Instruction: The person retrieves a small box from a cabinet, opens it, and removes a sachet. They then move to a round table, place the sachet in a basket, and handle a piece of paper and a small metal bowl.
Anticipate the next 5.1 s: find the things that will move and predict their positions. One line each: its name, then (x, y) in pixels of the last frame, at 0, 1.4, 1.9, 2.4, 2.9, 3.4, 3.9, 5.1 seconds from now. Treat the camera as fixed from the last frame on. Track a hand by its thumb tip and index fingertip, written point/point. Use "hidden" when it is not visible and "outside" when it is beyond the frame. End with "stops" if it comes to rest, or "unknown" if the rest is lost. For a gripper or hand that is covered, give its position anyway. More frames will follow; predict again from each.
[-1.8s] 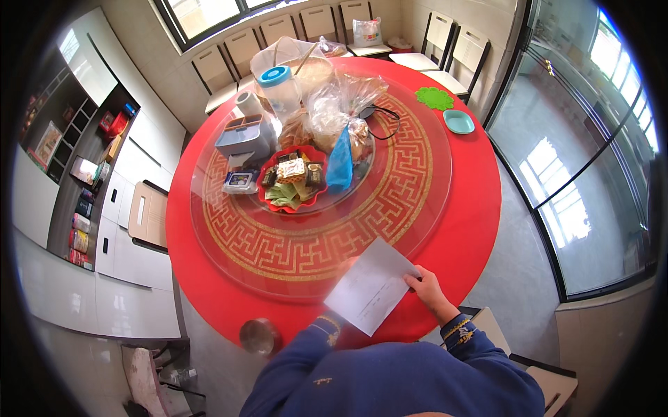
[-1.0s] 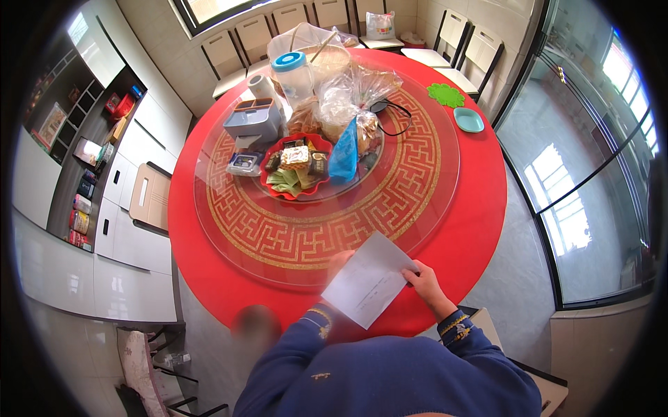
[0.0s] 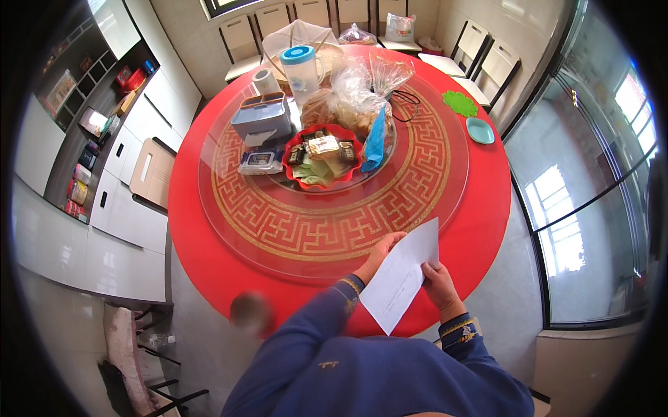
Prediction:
white sheet of paper: (401, 275) (363, 284) (316, 266) (354, 253) (356, 253) stops
glass lazy Susan turntable: (334, 166) (323, 161) (319, 166) (323, 174) stops
bamboo basket with mesh cover: (303, 50) (303, 50) (303, 50) (303, 50) (192, 164) (201, 166) (206, 161) (217, 151)
left hand: (403, 241)/(408, 236) (313, 272)/(312, 260) (198, 200)/(196, 196) (189, 211)/(190, 216) (196, 172)/(184, 184) (176, 194)/(171, 184) (176, 178)/(168, 181) (209, 197)/(201, 195)
right hand: (425, 262)/(418, 259) (389, 269)/(384, 265) (352, 250)/(348, 243) (383, 233)/(384, 229) stops

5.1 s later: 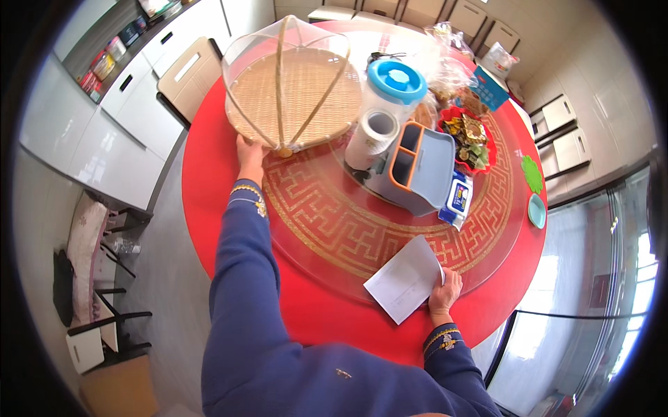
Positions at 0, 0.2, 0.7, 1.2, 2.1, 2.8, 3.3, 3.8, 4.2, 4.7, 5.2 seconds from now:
white sheet of paper: (404, 279) (401, 278) (397, 278) (399, 278) hidden (399, 278) (398, 277) (399, 276) (382, 276) (348, 306) (382, 311)
bamboo basket with mesh cover: (292, 90) (293, 89) (367, 93) stops
clear pitcher with blue lid: (391, 94) (391, 94) (391, 94) (427, 104) stops
white roll of plastic bags: (372, 138) (372, 138) (372, 138) (372, 138) (397, 143) (422, 153) (449, 166) stops
left hand: (258, 139)/(248, 131) (256, 147)/(250, 147) (373, 103)/(357, 78) (402, 98)/(398, 81) (346, 150)/(333, 124) (360, 152)/(335, 122) (347, 168)/(315, 150) (354, 238)/(342, 216) (344, 265)/(336, 244) (321, 252)/(314, 235) (361, 277)/(361, 260)

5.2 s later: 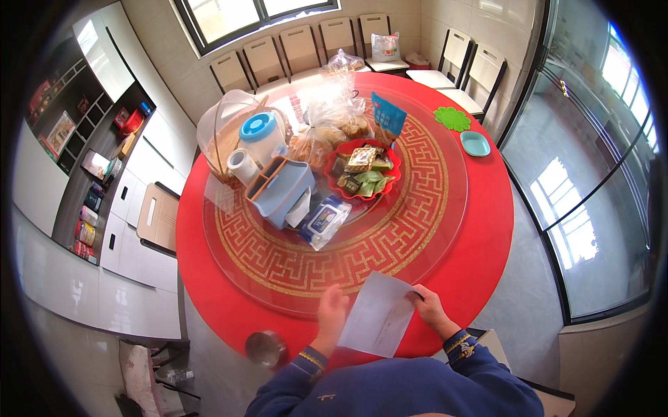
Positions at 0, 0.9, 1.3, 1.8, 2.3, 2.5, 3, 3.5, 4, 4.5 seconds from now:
white sheet of paper: (377, 315) (369, 319) (369, 315) (376, 299) (401, 260) (402, 256) (399, 257) (413, 264) (423, 274) (410, 276)
glass lazy Susan turntable: (335, 201) (335, 199) (339, 202) (340, 202) (343, 202) (343, 205) (343, 205) (332, 189) (324, 180) (334, 191)
left hand: (344, 297)/(337, 285) (322, 287)/(316, 277) (323, 286)/(318, 276) (327, 289)/(323, 280) (326, 290)/(324, 282) (324, 291)/(321, 282) (305, 285)/(298, 277) (286, 273)/(280, 268) (283, 269)/(277, 263) (340, 294)/(335, 280)
right hand: (408, 294)/(405, 295) (398, 297)/(395, 297) (398, 294)/(395, 296) (411, 285)/(407, 284) (434, 272)/(430, 269) (430, 273)/(427, 270) (427, 275)/(425, 270) (436, 285)/(434, 278) (446, 297)/(446, 290) (438, 296)/(436, 290)

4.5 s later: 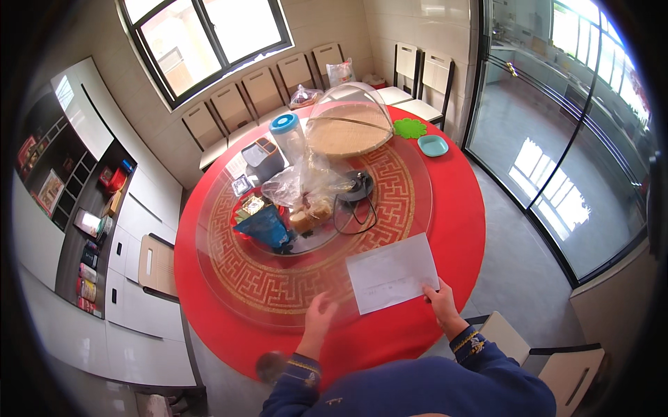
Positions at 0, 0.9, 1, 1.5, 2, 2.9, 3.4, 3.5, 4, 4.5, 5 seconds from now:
white sheet of paper: (392, 273) (374, 274) (373, 275) (362, 280) (355, 284) (305, 267) (307, 260) stops
left hand: (334, 304)/(328, 292) (341, 296)/(343, 290) (339, 296)/(341, 289) (333, 302)/(332, 295) (325, 308)/(323, 301) (279, 282)/(272, 276) (333, 318)/(330, 307) (349, 343)/(349, 333) (342, 350)/(340, 343) stops
right hand: (423, 285)/(421, 281) (409, 283)/(406, 279) (409, 282)/(406, 280) (405, 286)/(405, 291) (404, 290)/(400, 292) (399, 298)/(394, 298) (393, 304)/(388, 303) (390, 309)/(385, 309) (376, 330)/(372, 330) (378, 331)/(374, 331) (380, 324)/(376, 323)

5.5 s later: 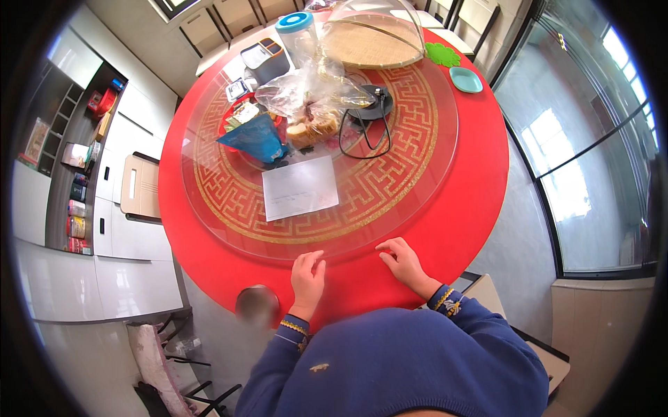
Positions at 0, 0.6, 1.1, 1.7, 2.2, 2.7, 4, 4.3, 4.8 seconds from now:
white sheet of paper: (301, 188) (301, 188) (301, 188) (301, 188) (301, 188) (361, 170) (252, 205) (257, 205) (260, 201)
left hand: (323, 263)/(321, 253) (322, 254)/(319, 244) (330, 255)/(326, 243) (367, 255)/(364, 241) (320, 196)/(300, 184) (341, 181)/(330, 175) (228, 217)/(214, 207) (232, 215)/(217, 205) (258, 215)/(249, 201)
right hand: (381, 254)/(379, 248) (380, 252)/(380, 241) (383, 250)/(382, 242) (378, 236)/(375, 227) (384, 223)/(384, 212) (406, 196)/(407, 185) (401, 196)/(400, 188) (411, 188)/(409, 180) (415, 182)/(414, 173)

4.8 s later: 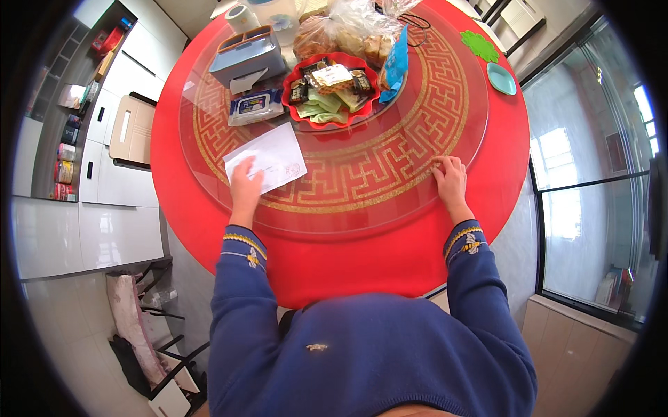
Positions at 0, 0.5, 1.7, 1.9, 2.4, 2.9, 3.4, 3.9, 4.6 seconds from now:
white sheet of paper: (265, 160) (266, 163) (249, 153) stops
left hand: (260, 173)/(252, 157) (282, 192)/(280, 181) (322, 234)/(322, 219) (320, 234)/(319, 219) (316, 230)/(311, 218) (321, 275)/(321, 268) (323, 271)/(320, 268) (323, 272)/(320, 268) (220, 343)/(215, 340)
right hand: (435, 170)/(435, 159) (438, 167)/(439, 158) (436, 167)/(437, 157) (433, 169)/(435, 159) (427, 176)/(429, 165) (421, 184)/(422, 172) (375, 259)/(369, 254) (340, 292)/(339, 285) (350, 290)/(346, 279)

